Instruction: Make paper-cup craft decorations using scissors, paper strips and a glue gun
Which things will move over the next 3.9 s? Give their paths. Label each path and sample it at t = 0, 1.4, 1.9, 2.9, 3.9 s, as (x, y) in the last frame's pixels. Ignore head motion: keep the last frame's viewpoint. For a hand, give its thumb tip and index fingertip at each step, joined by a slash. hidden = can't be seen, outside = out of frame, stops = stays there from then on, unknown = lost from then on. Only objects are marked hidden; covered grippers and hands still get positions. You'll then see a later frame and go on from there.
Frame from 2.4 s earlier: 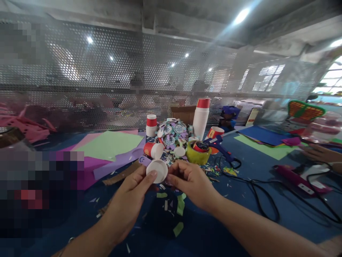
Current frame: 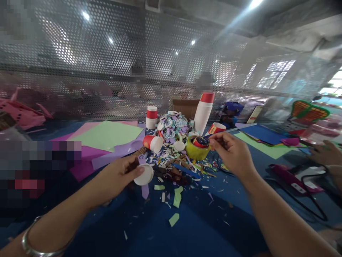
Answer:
white cut paper cup with purple strip: (143, 174) (152, 170) (154, 172) (154, 173) (154, 169)
blue glue gun: (212, 140) (222, 136) (194, 145) (189, 145) (191, 143)
left hand: (149, 169)/(147, 170) (151, 161)/(158, 162) (153, 164)/(160, 166) (153, 164)/(159, 168) (150, 163)/(153, 161)
right hand: (211, 140)/(210, 141) (211, 141)/(222, 136) (198, 156)/(205, 145) stops

